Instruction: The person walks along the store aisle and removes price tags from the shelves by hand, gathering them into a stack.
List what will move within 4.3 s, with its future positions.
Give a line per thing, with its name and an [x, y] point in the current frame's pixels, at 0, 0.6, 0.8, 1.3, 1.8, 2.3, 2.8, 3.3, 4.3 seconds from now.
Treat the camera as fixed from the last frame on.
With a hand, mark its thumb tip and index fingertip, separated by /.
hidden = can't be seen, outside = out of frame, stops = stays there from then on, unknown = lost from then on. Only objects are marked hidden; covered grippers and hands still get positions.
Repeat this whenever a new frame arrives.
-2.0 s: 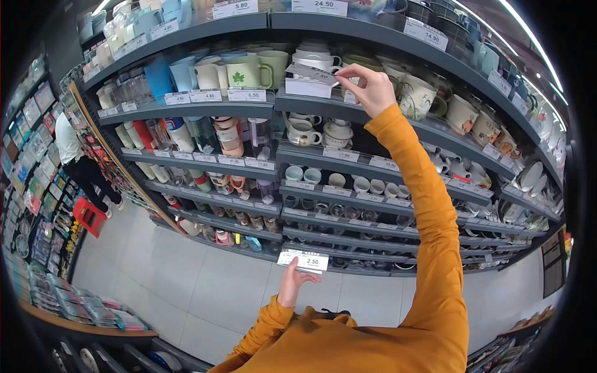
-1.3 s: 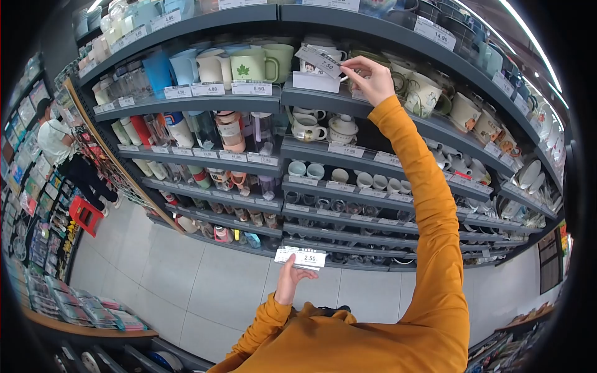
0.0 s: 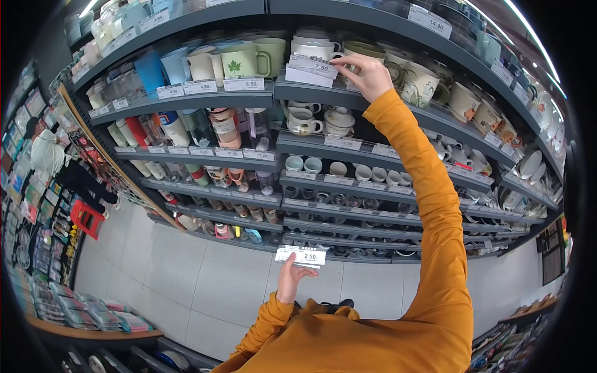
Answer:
2.50 price tag: [302, 256] [301, 255] [301, 256] [320, 264] [395, 254] [450, 268] [449, 274] [412, 280] [133, 89]
25.00 price tag: hidden hidden hidden hidden [355, 297] [379, 330] [371, 337] [356, 335] [158, 237]
left hand: [291, 254]/[309, 259] [291, 253]/[308, 259] [291, 254]/[309, 260] [316, 262]/[322, 269] [359, 297]/[364, 299] [385, 332]/[383, 336] [376, 338]/[376, 340] [360, 337]/[365, 334] [157, 240]/[166, 244]
right hand: [340, 69]/[336, 63] [338, 72]/[324, 68] [341, 71]/[329, 59] [336, 274]/[337, 276] [412, 266]/[407, 266] [469, 280]/[465, 282] [469, 288]/[464, 290] [434, 292]/[432, 279] [133, 93]/[139, 86]

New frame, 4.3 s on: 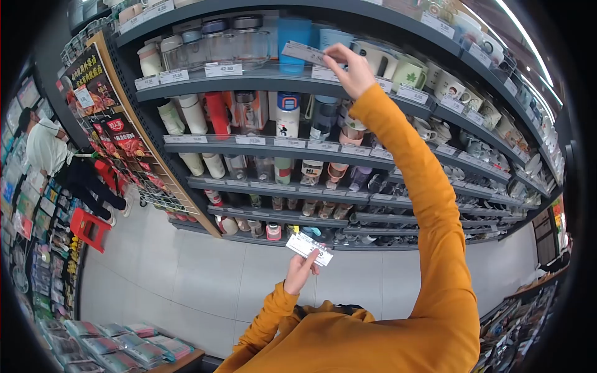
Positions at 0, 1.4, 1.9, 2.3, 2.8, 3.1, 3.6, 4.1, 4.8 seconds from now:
2.50 price tag: [305, 53] [290, 69] stops
25.00 price tag: [311, 248] [279, 203] [360, 234] [420, 259] [403, 259] [354, 220] [225, 126] [224, 126] [222, 139]
price tag ending in 1.90: hidden hidden hidden hidden [425, 282] [340, 265] [186, 193] [170, 172] [169, 169]
left hand: [315, 251]/[322, 254] [281, 196]/[286, 191] [382, 237]/[380, 226] [434, 269]/[439, 270] [410, 276]/[415, 279] [331, 263]/[335, 270] [191, 196]/[193, 199] [177, 176]/[179, 178] [176, 173]/[179, 177]
right hand: [325, 59]/[328, 53] [305, 180]/[304, 168] [395, 242]/[394, 225] [450, 268]/[450, 255] [435, 268]/[434, 257] [380, 237]/[378, 229] [230, 128]/[233, 128] [225, 125]/[227, 126] [224, 137]/[223, 131]

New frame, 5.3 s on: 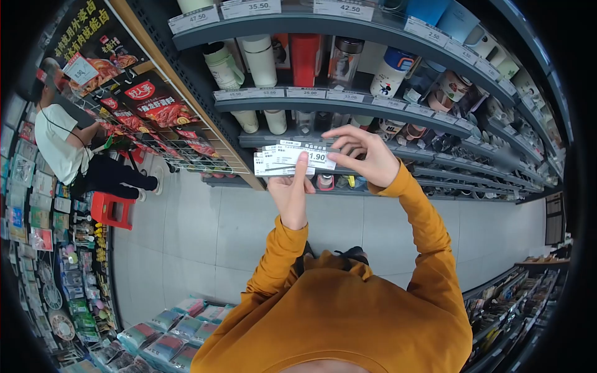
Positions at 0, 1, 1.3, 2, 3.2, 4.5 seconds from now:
price tag ending in 1.90: [307, 156] [280, 142] [248, 131] [244, 132] [243, 121] hidden
24.00 price tag: hidden [248, 196] [241, 186] [225, 169] [286, 146] [483, 245]
13.90 price tag: hidden [230, 206] [221, 196] [206, 178] [249, 148] [475, 232]
left hand: [305, 156]/[306, 160] [229, 201]/[247, 200] [226, 192]/[237, 188] [212, 172]/[224, 174] [266, 143]/[274, 144] [477, 235]/[477, 225]
right hand: [334, 157]/[328, 139] [297, 143]/[298, 142] [263, 130]/[264, 128] [255, 132]/[257, 132] [301, 156]/[301, 146] [490, 249]/[487, 246]

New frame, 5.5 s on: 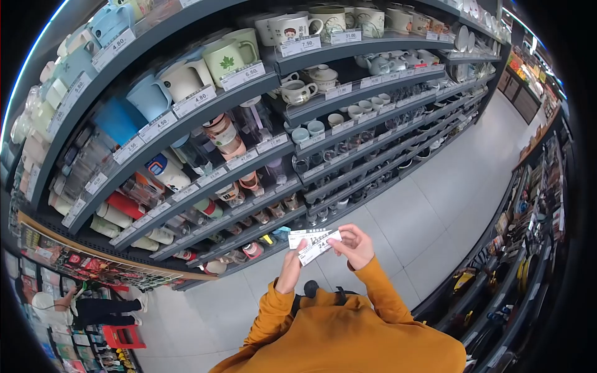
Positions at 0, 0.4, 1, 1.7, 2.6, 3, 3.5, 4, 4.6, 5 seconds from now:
24.00 price tag: [320, 247] [322, 219] [412, 201] [427, 167] [429, 76] [422, 58] [420, 55] [381, 20] [375, 29] [383, 33]
13.90 price tag: [307, 238] [312, 218] [407, 201] [421, 167] [438, 147] [444, 142] [446, 151] [448, 151] [446, 155] [446, 155]
left hand: [300, 242]/[314, 241] [304, 219]/[311, 217] [411, 200]/[408, 201] [425, 167]/[421, 170] [440, 148]/[438, 151] [445, 144]/[442, 146] [448, 153]/[445, 155] [451, 154]/[448, 155] [449, 159]/[446, 159] [450, 160]/[446, 159]
right hand: [332, 243]/[336, 233] [334, 216]/[338, 214] [428, 195]/[426, 192] [445, 158]/[441, 147] [444, 75]/[439, 65] [440, 58]/[434, 46] [438, 54]/[434, 47] [402, 22]/[398, 16] [398, 25]/[391, 23] [406, 30]/[399, 27]

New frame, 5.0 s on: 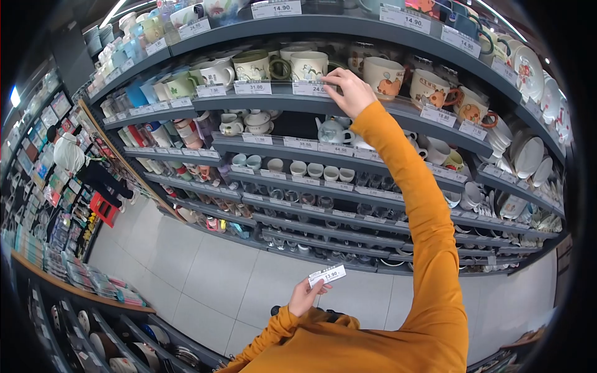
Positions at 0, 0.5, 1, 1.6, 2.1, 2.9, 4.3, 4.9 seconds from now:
13.90 price tag: [326, 275] [308, 279] [313, 274] [279, 258] [235, 162] [227, 131] [226, 136] [226, 136]
left hand: [321, 282]/[325, 279] [305, 282]/[309, 281] [308, 276]/[311, 277] [267, 261]/[273, 262] [212, 224]/[220, 225] [205, 229]/[212, 228] [217, 261]/[219, 266] [235, 312]/[235, 314]
right hand: [327, 87]/[325, 81] [318, 269]/[319, 261] [327, 276]/[328, 269] [287, 260]/[286, 250] [239, 163]/[238, 154] [227, 128]/[229, 126] [233, 234]/[237, 232] [295, 342]/[299, 336]

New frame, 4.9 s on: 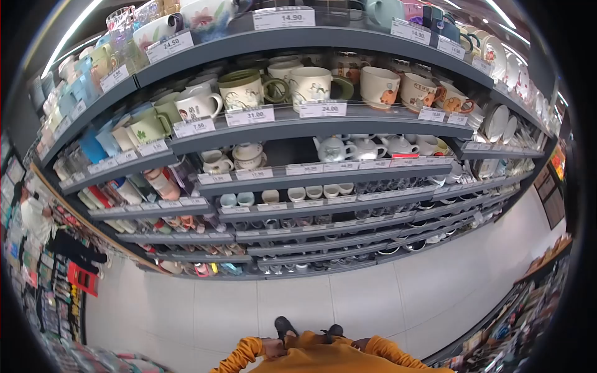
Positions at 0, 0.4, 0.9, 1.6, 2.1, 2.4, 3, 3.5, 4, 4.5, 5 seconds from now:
left hand: [284, 356]/[283, 357] [319, 368]/[318, 361] [322, 368]/[320, 367] [303, 349]/[289, 351] [302, 354]/[296, 358] [298, 348]/[292, 351] [290, 340]/[284, 340] [339, 358]/[326, 357] [441, 353]/[430, 360] [467, 313]/[466, 317] [518, 271]/[516, 271]
right hand: [352, 356]/[350, 350] [376, 359]/[372, 357] [380, 359]/[378, 357] [372, 343]/[371, 346] [381, 343]/[381, 348] [381, 336]/[382, 343] [331, 335]/[332, 338] [363, 336]/[363, 335] [458, 342]/[456, 342] [492, 311]/[490, 310] [513, 285]/[511, 294]

